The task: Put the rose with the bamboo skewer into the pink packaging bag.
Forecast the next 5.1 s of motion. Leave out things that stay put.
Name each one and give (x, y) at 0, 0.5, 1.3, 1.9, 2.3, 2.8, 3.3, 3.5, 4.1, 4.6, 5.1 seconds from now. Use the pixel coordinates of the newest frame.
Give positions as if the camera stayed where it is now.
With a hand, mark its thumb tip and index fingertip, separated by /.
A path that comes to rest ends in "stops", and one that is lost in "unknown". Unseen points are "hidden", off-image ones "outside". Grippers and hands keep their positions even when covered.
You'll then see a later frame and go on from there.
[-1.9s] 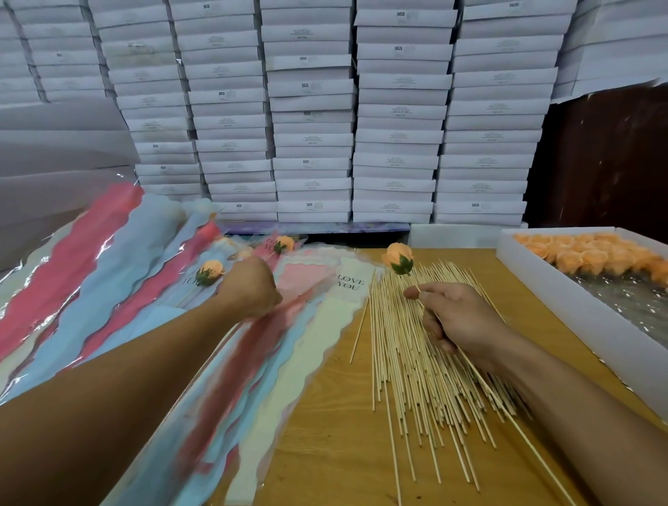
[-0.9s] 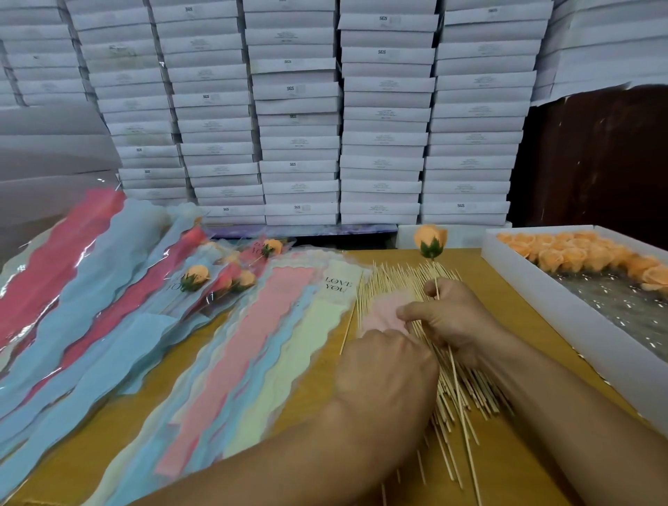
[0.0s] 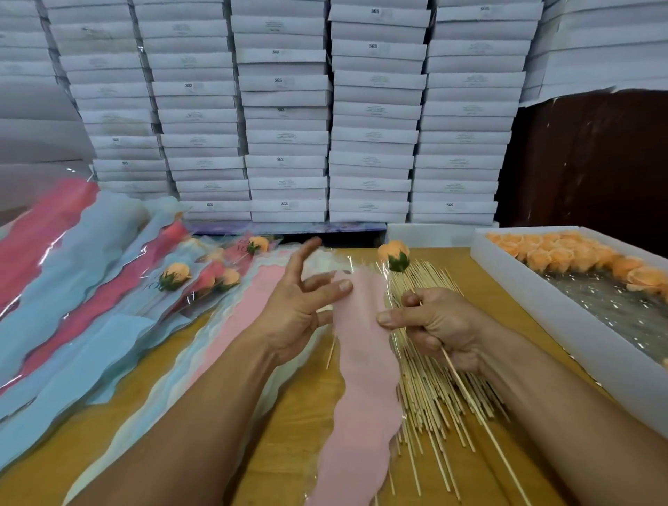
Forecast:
pink packaging bag: (365, 381) (377, 387) (392, 394) (395, 394) (400, 396) (336, 400) (308, 406) (311, 407) (367, 406) (366, 404) (367, 419)
orange rose on a bamboo skewer: (394, 256) (411, 260) (406, 263) (396, 269) (389, 267) (403, 250) (445, 204) (437, 206) (377, 238) (358, 253) (371, 279)
left hand: (351, 284)/(332, 245) (350, 287)/(349, 266) (358, 297)/(350, 274) (347, 287)/(331, 291) (345, 296)/(348, 306) (341, 310)/(368, 313) (346, 338)/(337, 356) (348, 337)/(349, 351) (348, 309)/(368, 309) (357, 311)/(361, 321) (365, 325)/(367, 336)
right hand: (380, 323)/(408, 302) (381, 320)/(415, 301) (377, 320)/(410, 299) (375, 329)/(384, 303) (372, 322)/(381, 305) (405, 272)/(394, 277) (430, 236)/(416, 231) (424, 240)/(409, 235) (363, 277)/(346, 286) (365, 272)/(341, 291) (374, 271)/(365, 269)

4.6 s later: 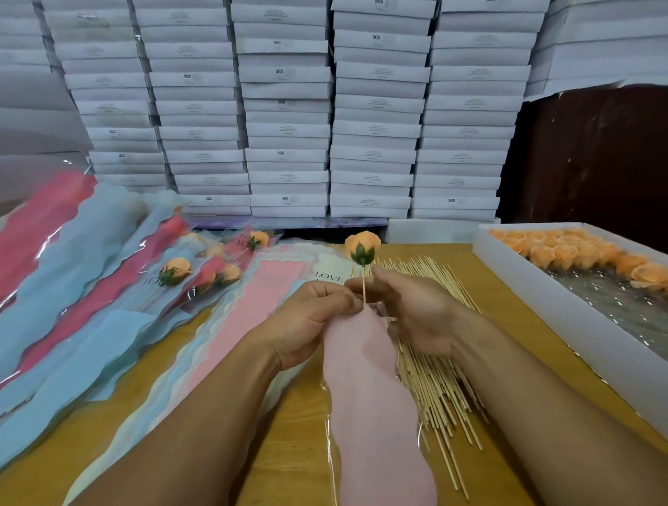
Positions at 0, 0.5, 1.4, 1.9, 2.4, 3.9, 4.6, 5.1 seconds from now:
pink packaging bag: (372, 402) (373, 416) (390, 409) (378, 402) (391, 404) (382, 369) (382, 350) (381, 349)
orange rose on a bamboo skewer: (362, 248) (375, 275) (367, 294) (358, 292) (349, 334) (317, 249) (356, 234) (362, 226)
left hand: (362, 308)/(367, 317) (371, 321)/(372, 333) (367, 304)/(357, 313) (363, 299)/(351, 308) (360, 294)/(349, 296) (305, 233)/(273, 207) (364, 319)/(347, 329) (374, 341)/(364, 349)
right hand: (370, 267)/(344, 287) (379, 267)/(369, 265) (372, 265)/(361, 297) (369, 288)/(357, 288) (370, 292)/(363, 270) (355, 356)/(345, 345) (362, 327)/(357, 324) (361, 322)/(356, 317)

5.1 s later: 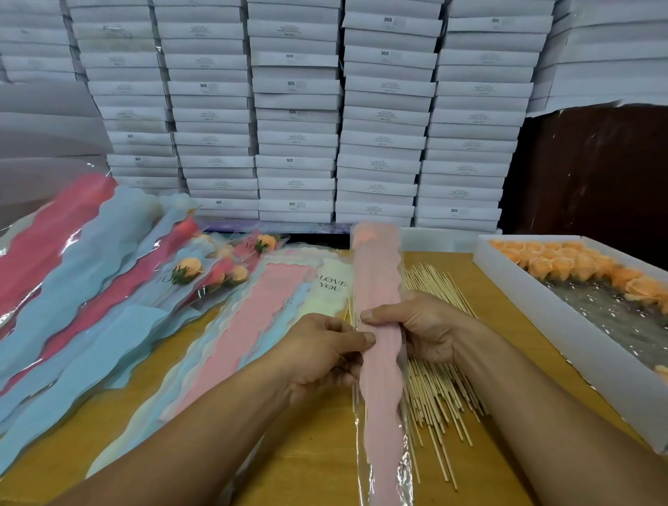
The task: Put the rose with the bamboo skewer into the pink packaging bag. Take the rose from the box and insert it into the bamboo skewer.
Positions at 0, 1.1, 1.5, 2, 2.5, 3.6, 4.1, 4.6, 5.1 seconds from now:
pink packaging bag: (380, 349) (254, 316) (197, 294) (113, 271) hidden hidden hidden (111, 177) (111, 177)
orange rose on a bamboo skewer: (365, 233) (261, 212) (207, 201) (150, 178) hidden hidden hidden hidden hidden
left hand: (374, 341)/(364, 348) (253, 299)/(245, 299) (192, 283)/(190, 284) (103, 266)/(97, 269) unknown
right hand: (362, 324)/(357, 318) (366, 292)/(360, 316) stops

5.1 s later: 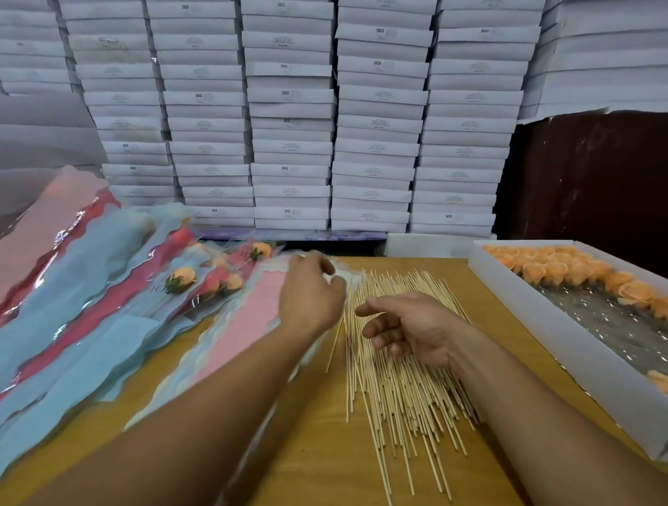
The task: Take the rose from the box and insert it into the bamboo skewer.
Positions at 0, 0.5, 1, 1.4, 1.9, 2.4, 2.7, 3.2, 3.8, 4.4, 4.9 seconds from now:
left hand: (336, 275)/(333, 270) (368, 291)/(366, 289) (378, 292)/(373, 292) (379, 294)/(375, 295) (382, 296)/(377, 297) (386, 300)/(383, 302) (388, 301)/(385, 303) stops
right hand: (365, 301)/(356, 315) (384, 302)/(377, 314) (452, 267)/(454, 281) (547, 276)/(552, 290) (561, 292)/(573, 297) (547, 283)/(537, 277) (538, 281)/(523, 285) (538, 282)/(530, 282) (531, 280)/(537, 290) (549, 276)/(540, 275) (561, 258)/(537, 249)

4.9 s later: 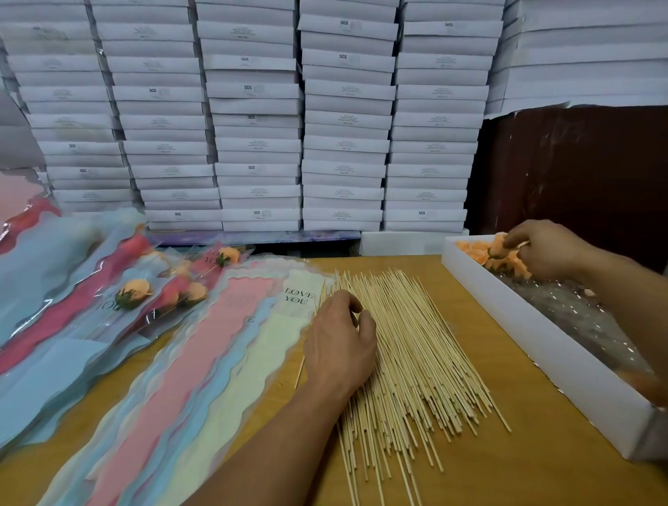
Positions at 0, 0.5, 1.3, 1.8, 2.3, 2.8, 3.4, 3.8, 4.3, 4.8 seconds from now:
orange rose head: (502, 246) (427, 258) (376, 308) (375, 312) (366, 306) (363, 303) (362, 300) (362, 300) (356, 298) (339, 291)
bamboo skewer: hidden hidden hidden hidden hidden hidden (388, 328) (416, 336) stops
left hand: (363, 307)/(360, 310) (372, 303)/(364, 306) (388, 314)/(372, 294) (379, 311)/(371, 309) (369, 304)/(362, 310) (367, 300)/(357, 305) (365, 299)/(358, 300) (364, 298)/(359, 303) (355, 297)/(354, 304) (337, 294)/(344, 299)
right hand: (531, 253)/(507, 245) (452, 248)/(431, 253) (395, 295)/(380, 305) (399, 304)/(386, 307) (375, 325)/(401, 334) (382, 325)/(401, 331) (381, 322)/(404, 326) (403, 320)/(399, 324) (407, 319)/(399, 318) (401, 305)/(383, 303)

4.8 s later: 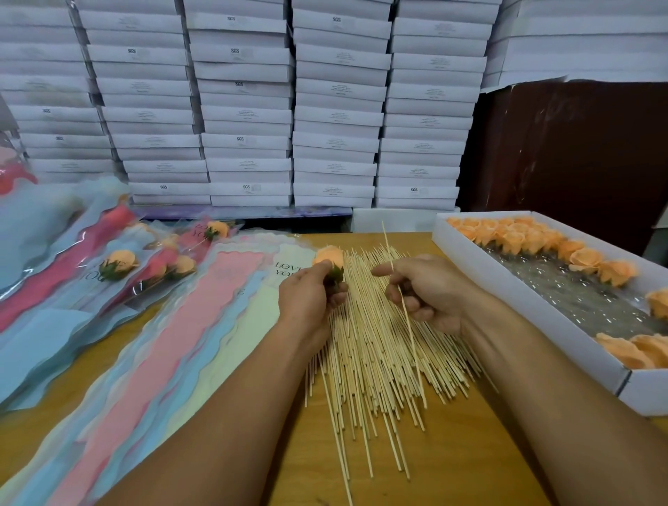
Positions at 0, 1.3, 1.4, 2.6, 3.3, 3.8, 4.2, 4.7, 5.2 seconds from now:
orange rose head: (330, 263) (314, 255) (314, 255) (313, 235) stops
bamboo skewer: (405, 310) (415, 339) (414, 335) (415, 322) (416, 319) (416, 318) (417, 319) (417, 319) (415, 329)
left hand: (328, 266)/(335, 271) (310, 248)/(321, 257) (311, 248)/(322, 257) (306, 225)/(323, 235) (308, 225)/(326, 234) (307, 223)/(326, 234) (308, 223)/(325, 232) (311, 224)/(325, 229) (317, 228)/(316, 228)
right hand: (391, 276)/(373, 275) (363, 298)/(323, 261) (363, 298)/(319, 258) (370, 291)/(318, 246) (374, 290)/(317, 246) (373, 290)/(317, 245) (375, 293)/(317, 247) (374, 291)/(318, 245) (367, 288)/(318, 240)

